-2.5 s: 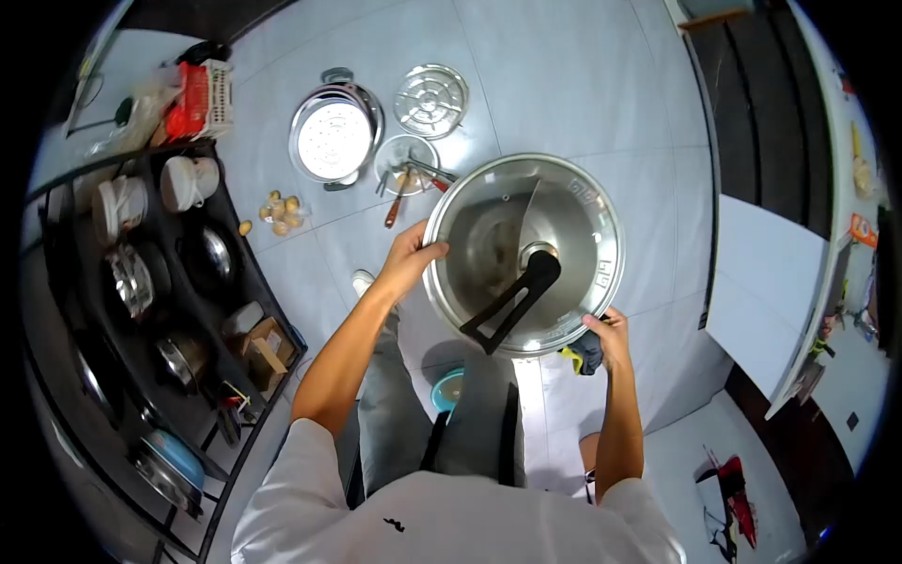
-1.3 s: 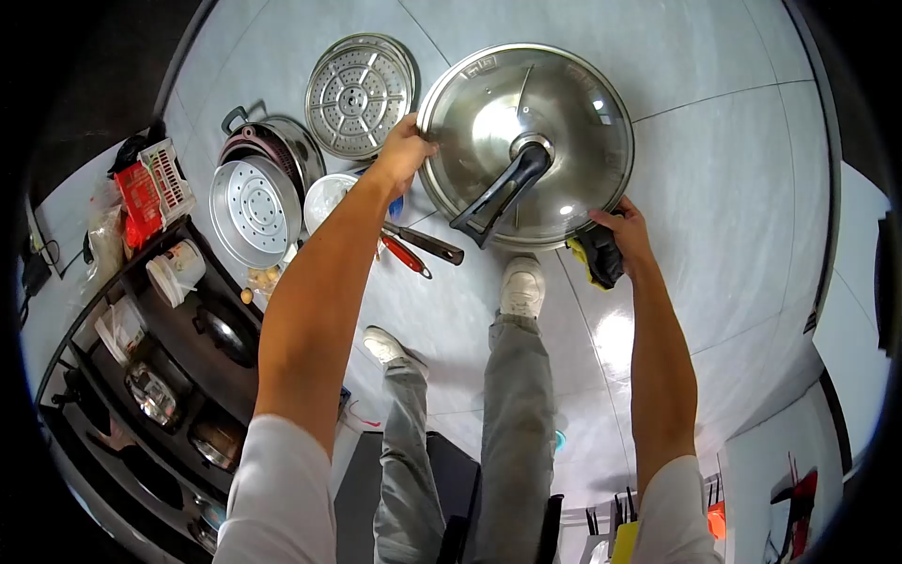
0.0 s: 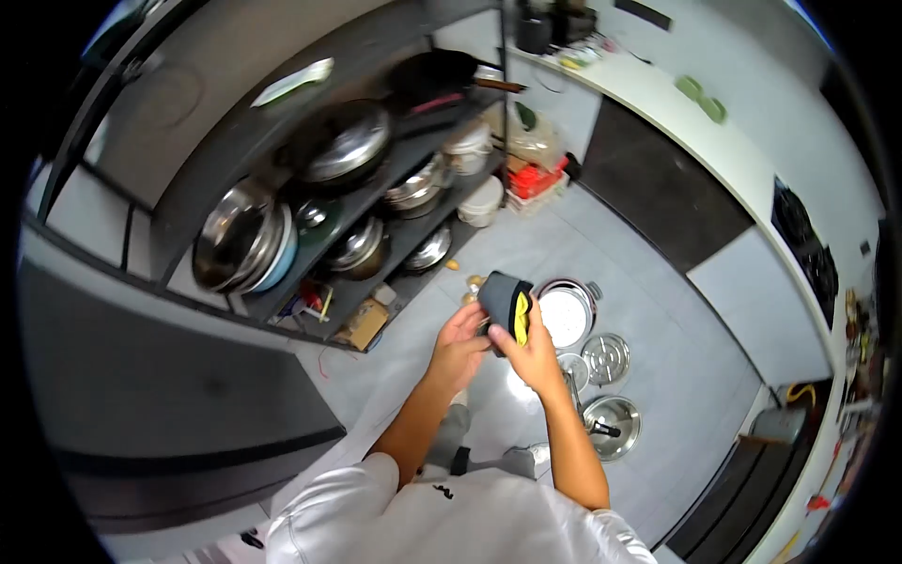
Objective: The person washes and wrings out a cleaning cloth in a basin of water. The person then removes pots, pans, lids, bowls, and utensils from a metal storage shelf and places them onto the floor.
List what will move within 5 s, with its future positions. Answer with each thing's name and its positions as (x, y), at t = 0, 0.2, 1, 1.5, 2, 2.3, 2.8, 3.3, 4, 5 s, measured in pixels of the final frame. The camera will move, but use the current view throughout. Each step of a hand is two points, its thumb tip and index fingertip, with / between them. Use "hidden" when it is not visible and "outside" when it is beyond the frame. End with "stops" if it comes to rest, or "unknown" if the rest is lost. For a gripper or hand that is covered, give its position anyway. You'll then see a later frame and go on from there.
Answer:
yellow and gray cleaning cloth: (506, 307) (400, 291) (330, 314) (341, 326) (341, 333) (347, 332) (359, 327) (375, 348) (486, 439) (559, 517)
large stainless steel basin: (237, 235) (237, 235) (237, 235) (237, 242) (237, 242) (237, 239) (187, 276) (295, 241) (520, 368) (609, 495)
left hand: (490, 336)/(486, 303) (396, 321)/(390, 290) (231, 275)/(247, 282) (228, 261)/(227, 287) (233, 264)/(243, 271) (234, 269)/(240, 271) (222, 275)/(225, 278) (266, 305)/(266, 307) (465, 371)/(465, 368) (590, 486)/(586, 478)
right hand: (494, 331)/(514, 294) (387, 311)/(398, 286) (319, 294)/(332, 304) (330, 292)/(342, 308) (328, 302)/(341, 321) (334, 301)/(347, 320) (347, 295)/(358, 312) (358, 325)/(370, 332) (511, 424)/(492, 424) (573, 520)/(566, 515)

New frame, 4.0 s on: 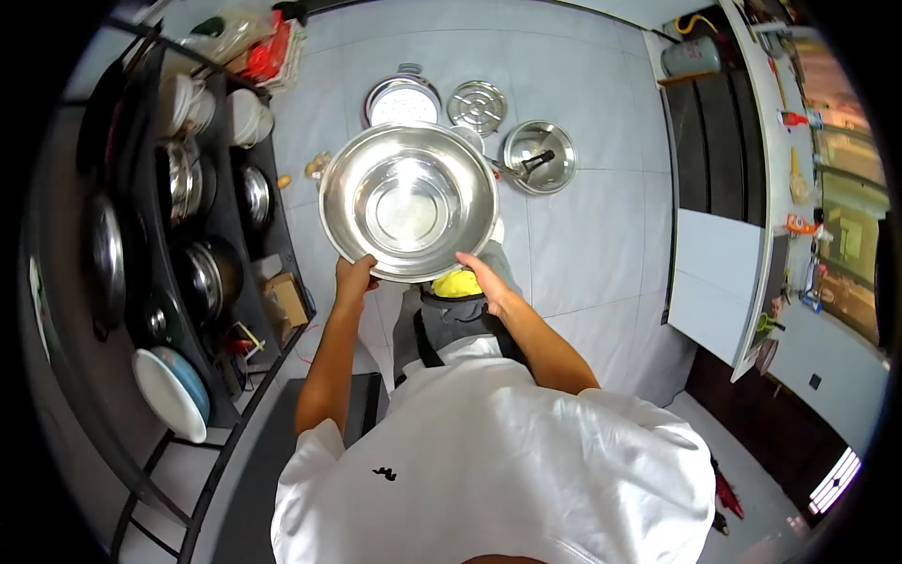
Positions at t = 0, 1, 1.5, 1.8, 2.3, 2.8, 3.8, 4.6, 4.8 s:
yellow and gray cleaning cloth: (455, 286) (579, 261) (552, 260) (550, 253) (593, 225) (465, 164) (192, 377) (248, 374) (324, 357)
large stainless steel basin: (409, 202) (598, 208) (594, 214) (589, 213) stops
white and blue nested basins: (172, 393) (172, 393) (172, 393) (172, 393) (172, 393) (172, 393) (180, 382) (199, 371) (250, 335)
left hand: (373, 258)/(370, 254) (575, 215)/(565, 211) (569, 217)/(561, 210) (557, 214)/(550, 208) (598, 212)/(588, 210) (459, 167)/(419, 155) (192, 418)/(203, 405) (236, 415)/(230, 409) (282, 395)/(270, 387)
right hand: (458, 253)/(445, 266) (593, 253)/(583, 253) (562, 260)/(553, 261) (559, 256)/(551, 257) (604, 224)/(594, 221) (478, 191)/(467, 138) (167, 388)/(182, 386) (215, 377)/(215, 364) (282, 348)/(280, 332)

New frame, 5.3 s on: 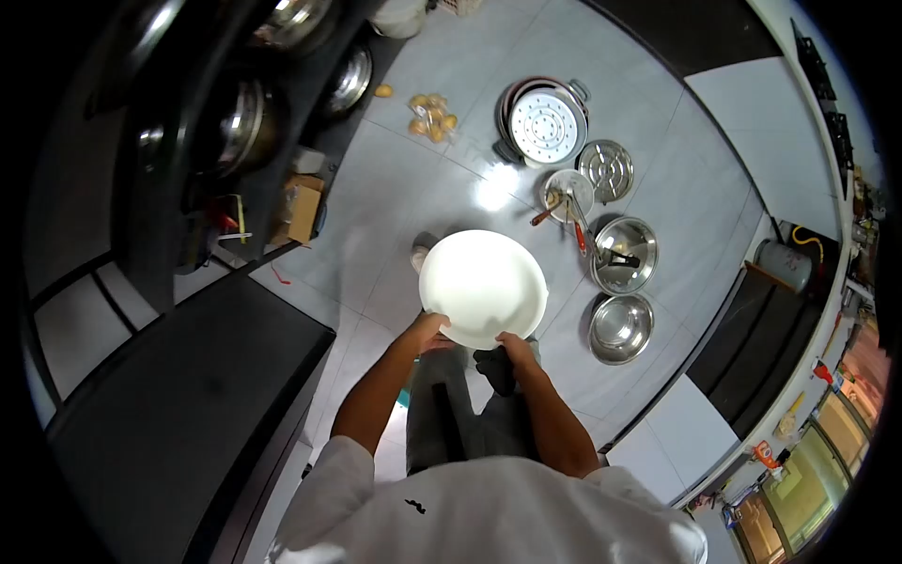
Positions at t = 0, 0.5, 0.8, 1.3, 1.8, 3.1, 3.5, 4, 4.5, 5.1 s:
yellow and gray cleaning cloth: (495, 369) (496, 311) (486, 267) (486, 236) (490, 235) (483, 216) (397, 208) (230, 139) (139, 149) (171, 111)
white and blue nested basins: (482, 289) (480, 239) (471, 206) (467, 178) stops
green glass lid: (149, 141) (149, 141) (149, 141) (149, 141) (149, 141) (149, 141) (149, 141) (149, 141) (144, 144) (189, 119)
left hand: (448, 322)/(450, 314) (454, 267)/(454, 267) (448, 233)/(448, 236) (450, 202)/(443, 199) (450, 201)/(439, 198) (352, 221)/(337, 201) (231, 195)/(234, 184) (208, 121)/(217, 110) (144, 148)/(130, 149) (175, 114)/(169, 98)
right hand: (497, 335)/(496, 334) (496, 280)/(493, 287) (486, 241)/(485, 249) (483, 209)/(484, 219) (481, 213)/(487, 221) (461, 162)/(458, 163) (351, 152)/(365, 167) (239, 119)/(249, 108) (286, 155)/(293, 146) (321, 211)/(329, 201)

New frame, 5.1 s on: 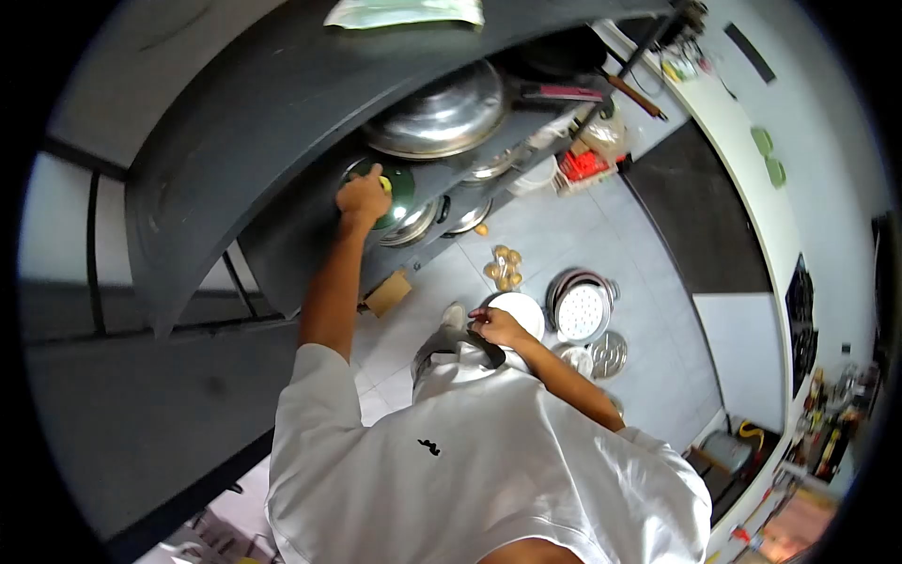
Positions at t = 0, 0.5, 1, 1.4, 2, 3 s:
yellow and gray cleaning cloth: (378, 183) (371, 157) (521, 290) (594, 355) (593, 353) (583, 366)
green glass lid: (381, 195) (378, 158) (528, 289) (601, 355) (601, 350) (619, 344)
left hand: (384, 192)/(377, 169) (380, 161)/(377, 141) (520, 298)/(532, 279) (589, 360)/(601, 350) (590, 354)/(599, 348) (593, 364)/(584, 360)
right hand: (471, 326)/(471, 317) (479, 264)/(481, 259) (526, 340)/(529, 335) (539, 388)/(538, 387) (554, 397)/(561, 394) (552, 402)/(560, 400)

